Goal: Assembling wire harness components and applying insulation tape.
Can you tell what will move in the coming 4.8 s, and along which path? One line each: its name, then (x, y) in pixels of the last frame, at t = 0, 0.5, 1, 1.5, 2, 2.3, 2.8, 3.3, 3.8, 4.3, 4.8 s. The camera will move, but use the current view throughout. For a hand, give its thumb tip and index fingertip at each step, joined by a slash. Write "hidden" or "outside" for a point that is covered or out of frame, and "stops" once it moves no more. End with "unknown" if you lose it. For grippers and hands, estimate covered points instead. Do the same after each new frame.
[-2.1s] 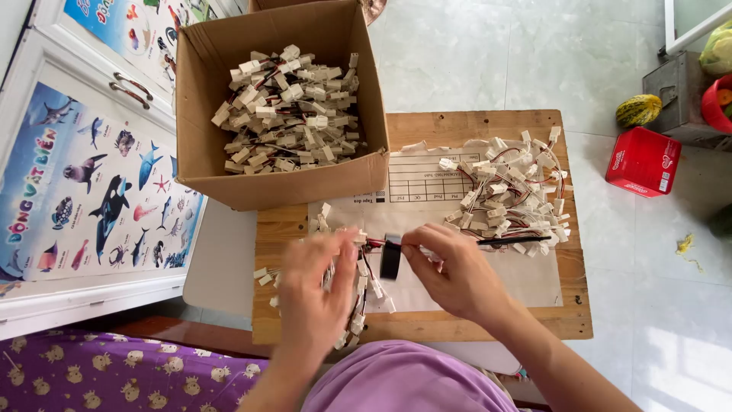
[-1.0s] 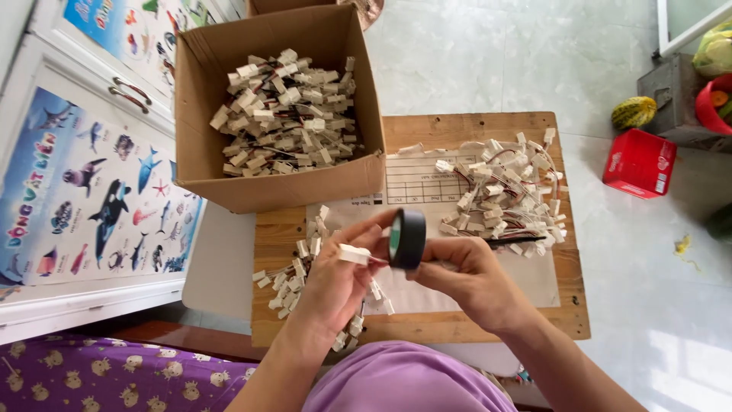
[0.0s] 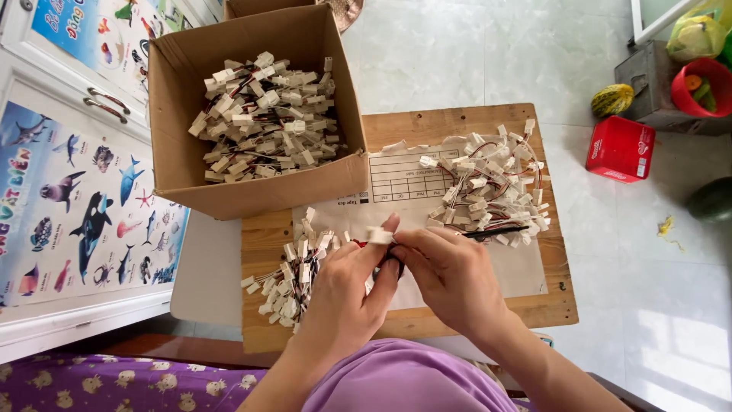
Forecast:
black insulation tape roll: (390, 263) (382, 290) (363, 230) (263, 259) (254, 275) (284, 284) (299, 239) (321, 168) (281, 256) (303, 253) (290, 267)
bunch of taped wire harnesses: (297, 275) (297, 275) (297, 275) (297, 275) (297, 281) (311, 274) (262, 264) (313, 114) hidden hidden hidden
short wire harness with white connectors: (392, 244) (403, 253) (393, 263) (285, 306) hidden hidden hidden hidden hidden hidden hidden
short wire harness with white connectors: hidden hidden hidden hidden hidden hidden hidden hidden hidden (469, 198) (356, 253)
left hand: (393, 266)/(396, 217) (380, 276)/(385, 268) (389, 249)/(368, 212) (298, 263)/(261, 243) (295, 310)/(259, 265) (321, 305)/(285, 270) (296, 310)/(252, 281) (304, 160)/(317, 162) (272, 254)/(266, 243) (303, 248)/(301, 241) (280, 261)/(290, 250)
right hand: (400, 253)/(396, 235) (410, 254)/(402, 241) (393, 270)/(383, 271) (372, 316)/(374, 286) (321, 323)/(349, 256) (318, 322)/(327, 281) (299, 337)/(283, 263) (343, 91)/(308, 58) (511, 180)/(510, 173) (464, 198)/(454, 191) (366, 256)/(357, 255)

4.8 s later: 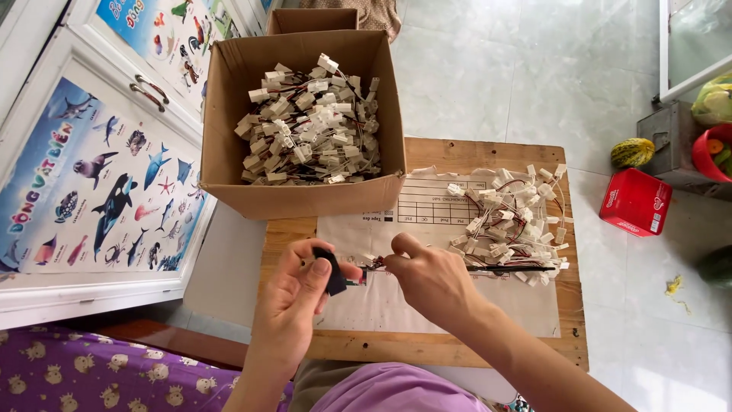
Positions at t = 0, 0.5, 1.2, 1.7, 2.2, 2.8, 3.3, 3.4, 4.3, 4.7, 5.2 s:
black insulation tape roll: (329, 270) (401, 289) (400, 289) (398, 282) (398, 281) (402, 284) (402, 286) (403, 286) (399, 295) (400, 287) (401, 284)
short wire harness with white connectors: (387, 264) (402, 265) (404, 267) (405, 265) (405, 265) (404, 267) (405, 270) (404, 270) (399, 264) stops
left hand: (322, 264)/(331, 254) (401, 282)/(357, 230) (404, 282)/(359, 227) (407, 284)/(365, 225) (412, 285)/(370, 225) (416, 293)/(386, 235) (415, 293)/(389, 235) (416, 293)/(389, 235) (397, 289)/(343, 233) (399, 278)/(346, 230) (402, 274)/(352, 226)
right hand: (396, 269)/(387, 267) (418, 277)/(411, 272) (415, 274)/(411, 269) (416, 274)/(415, 269) (413, 271)/(414, 270) (414, 279)/(414, 275) (417, 283)/(411, 279) (419, 284)/(413, 278) (413, 270)/(414, 271) (416, 275)/(423, 271) (419, 280)/(423, 278)

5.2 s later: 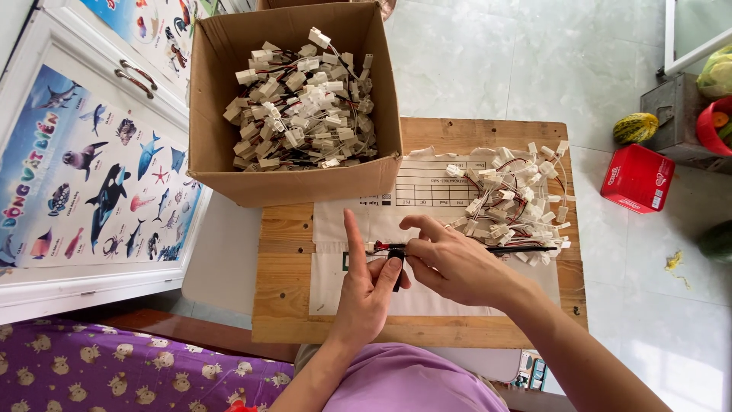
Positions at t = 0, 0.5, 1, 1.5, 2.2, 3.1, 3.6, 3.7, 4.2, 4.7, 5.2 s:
black insulation tape roll: (395, 270) (394, 268) (390, 252) (394, 263) (426, 288) (388, 287) (385, 318) (360, 275) (361, 245) (274, 239) (311, 220)
short wire harness with white connectors: (392, 251) (396, 250) (402, 238) (397, 292) (443, 257) (421, 273) (419, 281) (424, 289) (409, 287) (302, 270) (318, 288)
left hand: (395, 260)/(343, 214) (395, 252)/(351, 203) (395, 279)/(332, 211) (320, 184)/(380, 168) (409, 303)/(379, 193) (401, 286)/(408, 256) (386, 293)/(394, 294) (369, 275)/(365, 253) (385, 256)/(367, 227) (300, 246)/(279, 227) (344, 228)/(322, 203)
right hand: (412, 266)/(417, 264) (405, 271)/(401, 262) (418, 254)/(412, 255) (407, 302)/(406, 305) (442, 261)/(433, 268) (410, 271)/(406, 257) (412, 288)/(404, 271) (412, 283)/(399, 276) (395, 286)/(387, 285) (586, 177)/(565, 170) (520, 211)/(513, 184)

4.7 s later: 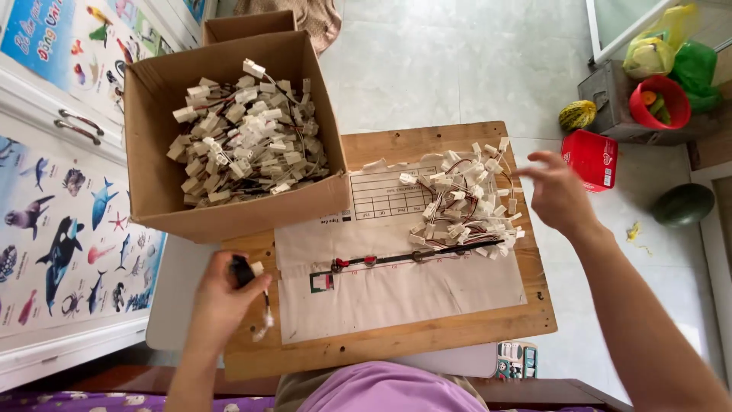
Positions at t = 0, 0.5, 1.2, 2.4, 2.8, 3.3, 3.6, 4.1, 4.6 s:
black insulation tape roll: (241, 271) (268, 251) (289, 260) (359, 284) (354, 276) (376, 262) (380, 262) (387, 280) (357, 301)
short wire harness with white connectors: hidden (492, 197) (355, 272) (359, 262) (365, 279) (387, 278) (372, 270) (385, 269) (366, 280)
left hand: (269, 274)/(246, 258) (301, 254)/(277, 232) (318, 264)/(296, 241) (349, 296)/(295, 242) (361, 270)/(356, 223) (369, 265)/(344, 210) (372, 296)/(365, 275) (383, 294)/(343, 229) (368, 294)/(369, 274)
right hand: (537, 171)/(517, 167) (477, 212)/(466, 187) (367, 278)/(358, 274) (373, 271)/(372, 267) (377, 295)/(368, 282) (392, 291)/(402, 298) (404, 278)/(402, 295) (409, 278)/(407, 298) (375, 290)/(368, 275)

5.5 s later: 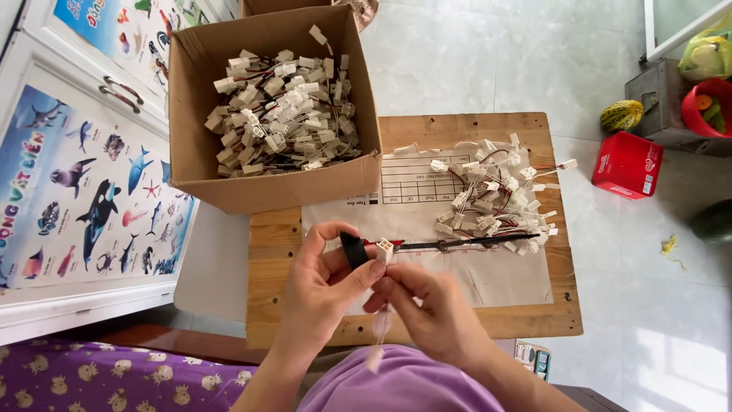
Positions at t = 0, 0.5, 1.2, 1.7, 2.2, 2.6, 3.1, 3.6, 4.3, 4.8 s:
black insulation tape roll: (353, 251) (265, 258) (328, 224) (324, 240) (338, 285) (375, 274) (380, 268) (380, 244) (412, 272) (383, 259)
short wire harness with white connectors: (383, 300) (298, 296) hidden hidden hidden (309, 275) stops
short wire harness with white connectors: (542, 173) (542, 173) (412, 220) (361, 251) (367, 257) (373, 253) (378, 250) (383, 262) (392, 268) (392, 271)
left hand: (373, 264)/(356, 237) (296, 264)/(266, 244) (364, 236)/(335, 205) (350, 255)/(330, 223) (340, 286)/(342, 251) (376, 267)/(328, 217) (381, 246)/(341, 204) (382, 236)/(364, 188) (381, 272)/(393, 263) (389, 292)/(380, 256)
right hand: (384, 285)/(375, 290) (578, 142)/(562, 137) (417, 221)/(402, 203) (360, 253)/(361, 249) (386, 264)/(383, 260) (392, 266)/(386, 259) (393, 265)/(387, 256) (401, 271)/(391, 262) (413, 282)/(404, 277) (394, 276)/(402, 283)

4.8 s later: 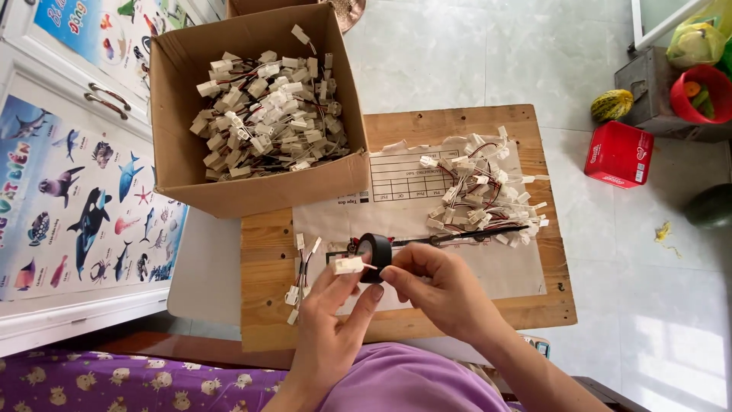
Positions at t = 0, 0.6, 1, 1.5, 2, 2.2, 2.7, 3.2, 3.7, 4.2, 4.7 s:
black insulation tape roll: (373, 257) (364, 287) (347, 292) (335, 252) (274, 252) (273, 243) (337, 226) (312, 236) (292, 240) (366, 270) (374, 267)
short wire harness with white connectors: (379, 269) (379, 275) (382, 262) (377, 293) (297, 281) (298, 279) hidden hidden hidden hidden hidden
short wire harness with white connectors: hidden hidden hidden hidden hidden hidden (399, 242) (363, 245) (364, 247) (370, 246) (374, 246)
left hand: (380, 290)/(370, 255) (371, 280)/(376, 273) (336, 274)/(345, 266) (358, 262)/(339, 235) (301, 254)/(273, 240) (297, 244)/(274, 233) (365, 233)/(341, 209) (335, 245)/(317, 222) (310, 254)/(301, 235) (367, 265)/(312, 214) (371, 247)/(327, 207)
right hand: (385, 274)/(393, 281) (387, 278)/(379, 264) (388, 269)/(380, 254) (370, 284)/(360, 286) (485, 214)/(474, 205) (497, 210)/(488, 201) (390, 233)/(381, 224) (364, 251)/(363, 244) (375, 258)/(375, 255) (387, 258)/(380, 257) (388, 262)/(382, 255)

